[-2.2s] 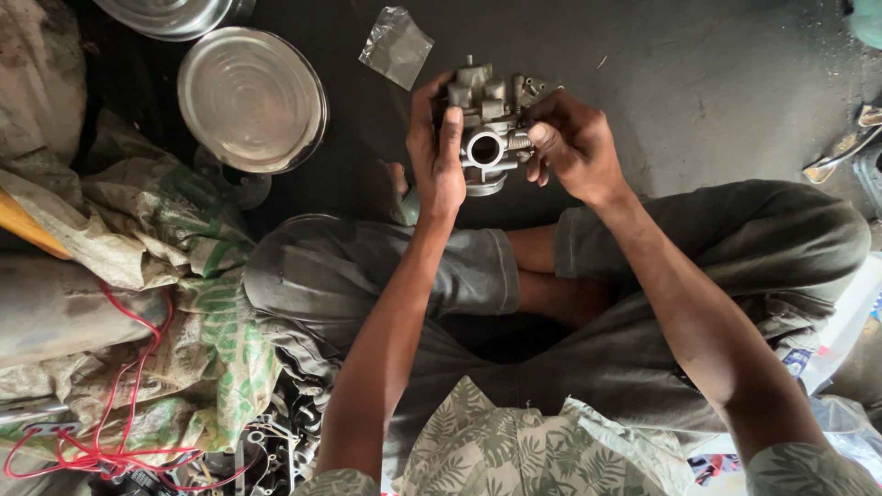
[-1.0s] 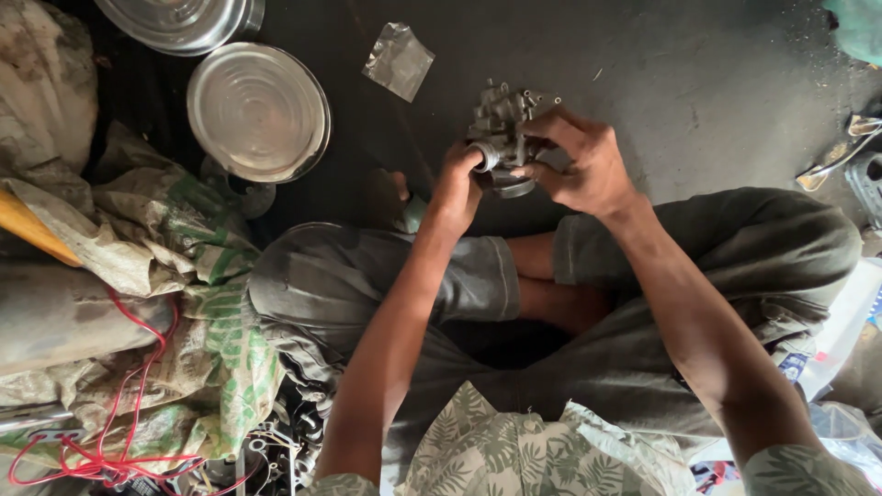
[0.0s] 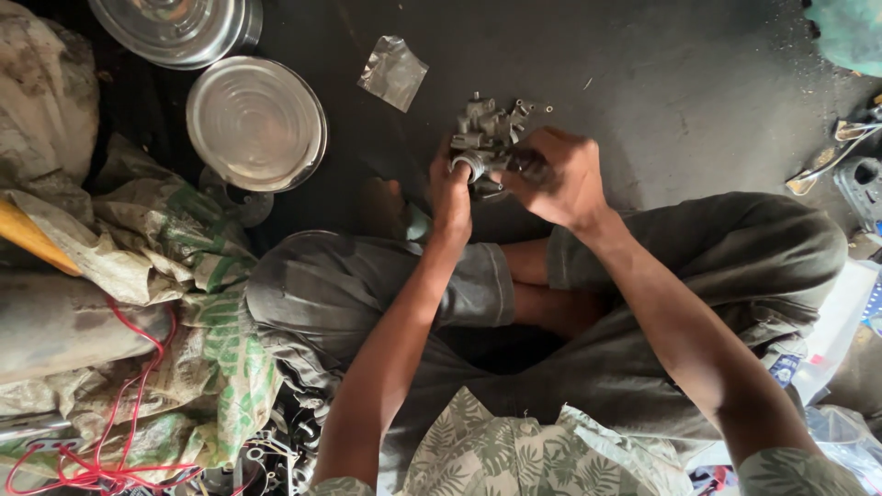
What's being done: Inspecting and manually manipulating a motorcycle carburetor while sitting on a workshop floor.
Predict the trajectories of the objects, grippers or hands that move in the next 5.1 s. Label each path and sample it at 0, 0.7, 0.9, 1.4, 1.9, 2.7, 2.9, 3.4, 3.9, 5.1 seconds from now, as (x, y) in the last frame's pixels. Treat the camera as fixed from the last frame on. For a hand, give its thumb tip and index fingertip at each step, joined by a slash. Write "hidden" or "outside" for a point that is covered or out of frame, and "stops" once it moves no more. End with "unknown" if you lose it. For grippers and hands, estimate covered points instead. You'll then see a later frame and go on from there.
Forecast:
grey metal motorcycle carburetor: (484, 146) (480, 145) (483, 143) (480, 141) (497, 134) (508, 131) (501, 170) (494, 186) (495, 178) (484, 183)
left hand: (468, 162)/(459, 128) (462, 158)/(459, 123) (464, 161)/(460, 120) (466, 157)/(456, 119) (479, 151)/(469, 105) (500, 155)/(466, 114) (498, 190)/(473, 149) (491, 221)/(467, 182) (499, 214)/(470, 180) (496, 215)/(467, 185)
right hand: (500, 174)/(520, 154) (507, 178)/(503, 138) (511, 174)/(507, 137) (499, 169)/(523, 161) (515, 157)/(532, 139) (522, 146)/(541, 140) (518, 163)/(535, 152) (504, 192)/(508, 160) (502, 166)/(514, 171) (496, 171)/(512, 169)

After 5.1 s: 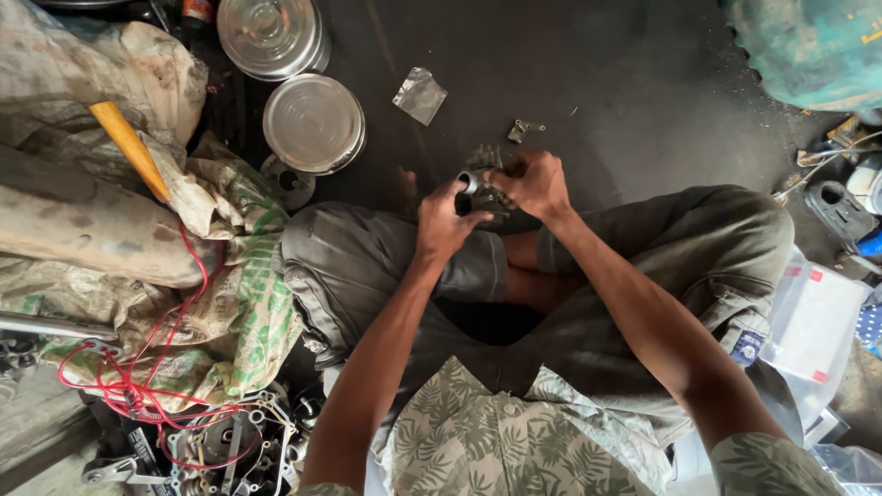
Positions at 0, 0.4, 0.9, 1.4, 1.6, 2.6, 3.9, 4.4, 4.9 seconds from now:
grey metal motorcycle carburetor: (482, 186) (479, 186) (478, 177) (478, 180) (480, 179) (478, 187) (464, 170) stops
left hand: (492, 215)/(469, 189) (488, 214)/(468, 188) (487, 214)/(468, 181) (489, 212)/(464, 183) (490, 214)/(464, 185) (467, 198)/(466, 190) (431, 150)/(444, 153) (431, 150)/(457, 161) (426, 151)/(460, 160)
right hand: (490, 173)/(504, 176) (485, 173)/(503, 180) (489, 165)/(499, 184) (486, 163)/(499, 182) (487, 163)/(498, 182) (482, 170)/(498, 188) (482, 178)/(494, 149) (489, 154)/(493, 164) (487, 162)/(499, 154)

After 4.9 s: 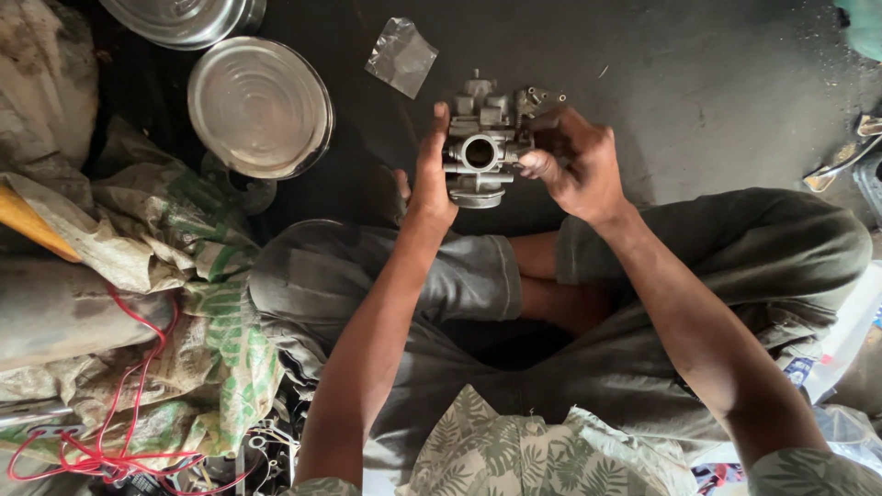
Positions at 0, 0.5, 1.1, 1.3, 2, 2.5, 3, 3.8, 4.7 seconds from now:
grey metal motorcycle carburetor: (480, 143) (494, 145) (508, 147) (509, 149) (501, 150) (501, 150) (495, 154) (497, 157) (491, 150)
left hand: (422, 115)/(461, 114) (446, 114)/(479, 125) (465, 119)/(476, 119) (463, 121)/(476, 123) (448, 113)/(476, 119) (452, 112)/(483, 122) (449, 113)/(485, 124) (448, 112)/(486, 109) (443, 111)/(470, 114)
right hand: (522, 158)/(531, 135) (520, 187)/(550, 129) (555, 144)/(557, 156) (548, 165)/(570, 158) (520, 205)/(548, 144) (540, 176)/(559, 172) (531, 174)/(562, 172) (519, 200)/(551, 160) (504, 187)/(545, 149)

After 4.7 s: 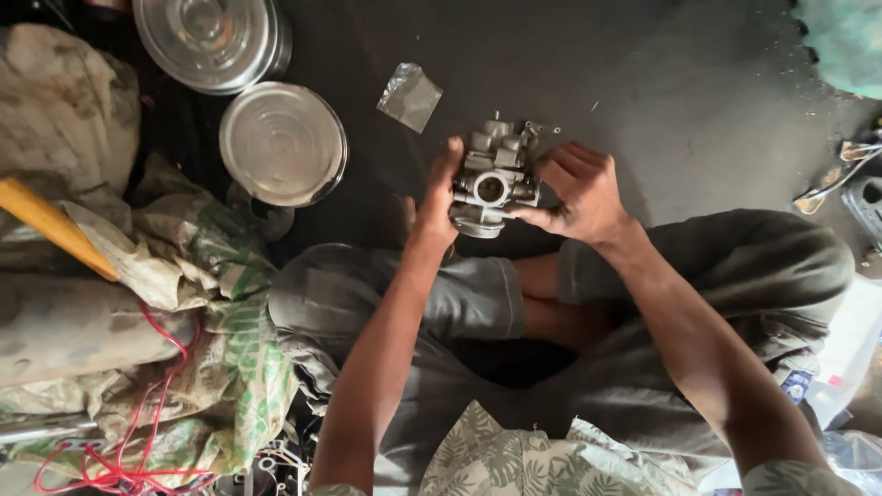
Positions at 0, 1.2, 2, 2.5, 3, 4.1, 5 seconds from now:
left hand: (448, 144)/(473, 146) (478, 135)/(481, 141) (474, 135)/(478, 140) stops
right hand: (505, 214)/(543, 179) (490, 217)/(519, 173) (500, 199)/(521, 185) (492, 210)/(525, 181) (496, 202)/(515, 178) (495, 203)/(522, 195) (493, 198)/(514, 195)

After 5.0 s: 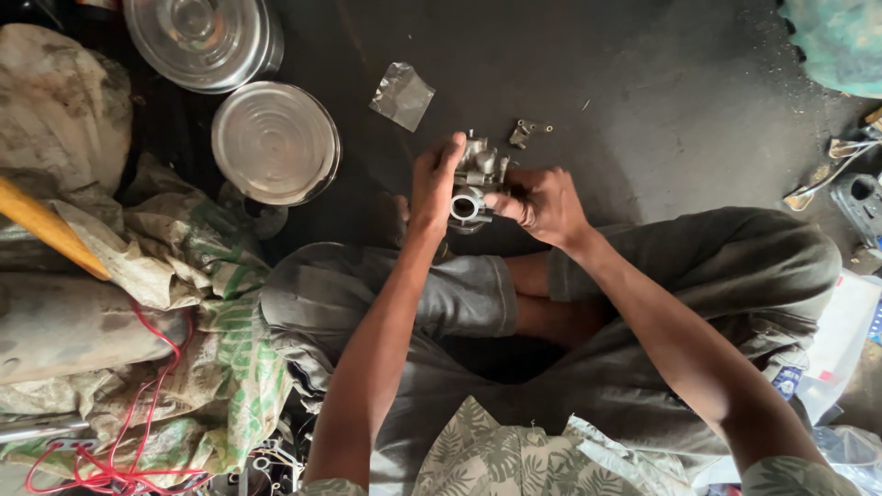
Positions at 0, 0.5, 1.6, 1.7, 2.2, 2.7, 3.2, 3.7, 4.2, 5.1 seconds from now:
grey metal motorcycle carburetor: (474, 185) (474, 183) (474, 182) (474, 182) (477, 184) (476, 181) (477, 176) (481, 172) (483, 173) (491, 178)
left hand: (458, 137)/(470, 148) (452, 137)/(450, 142) (444, 137)/(445, 139) (443, 137)/(443, 146) (453, 138)/(466, 160) (453, 134)/(468, 148) (449, 133)/(461, 137) (462, 133)/(466, 139) (462, 132)/(466, 136) (469, 143)/(478, 153)
right hand: (484, 200)/(505, 197) (498, 214)/(509, 188) (496, 223)/(509, 178) (503, 217)/(519, 183) (501, 218)/(516, 187) (500, 196)/(505, 198) (501, 200)/(511, 161) (509, 185)/(518, 172) (512, 181)/(515, 174) (483, 230)/(507, 141)

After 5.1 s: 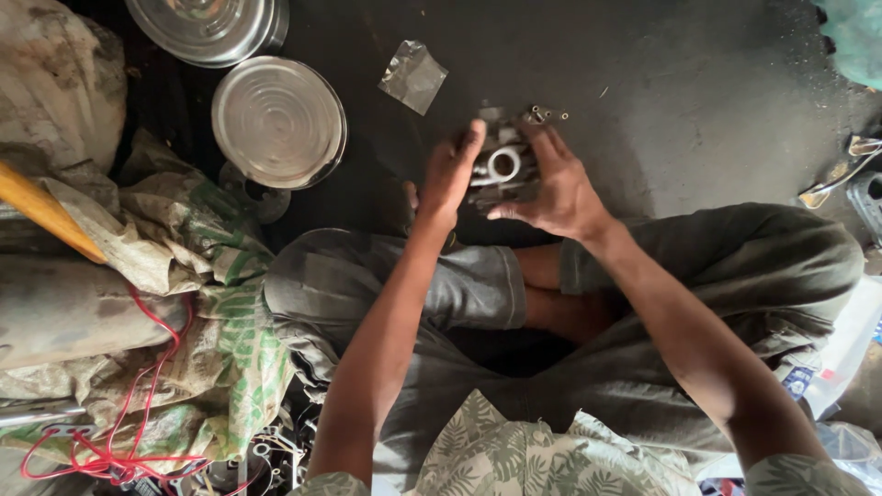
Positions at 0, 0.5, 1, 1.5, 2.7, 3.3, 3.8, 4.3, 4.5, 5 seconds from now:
grey metal motorcycle carburetor: (499, 161) (522, 188) (474, 147) (502, 147) (490, 144) (478, 138) (463, 146) (482, 161) (462, 147) (477, 155)
left hand: (477, 124)/(485, 135) (514, 158)/(529, 120) (409, 120)/(451, 114) (461, 134)/(453, 101) (440, 123)/(462, 119) (424, 119)/(446, 107) (407, 121)/(443, 103) (438, 133)/(438, 129) (409, 117)/(447, 111) (428, 118)/(458, 119)
right hand: (489, 215)/(517, 122) (551, 138)/(526, 169) (559, 128)/(548, 145) (530, 165)/(511, 143) (505, 199)/(500, 144) (498, 218)/(499, 149) (495, 227)/(495, 167) (489, 226)/(497, 189) (494, 220)/(513, 205) (484, 234)/(482, 170)

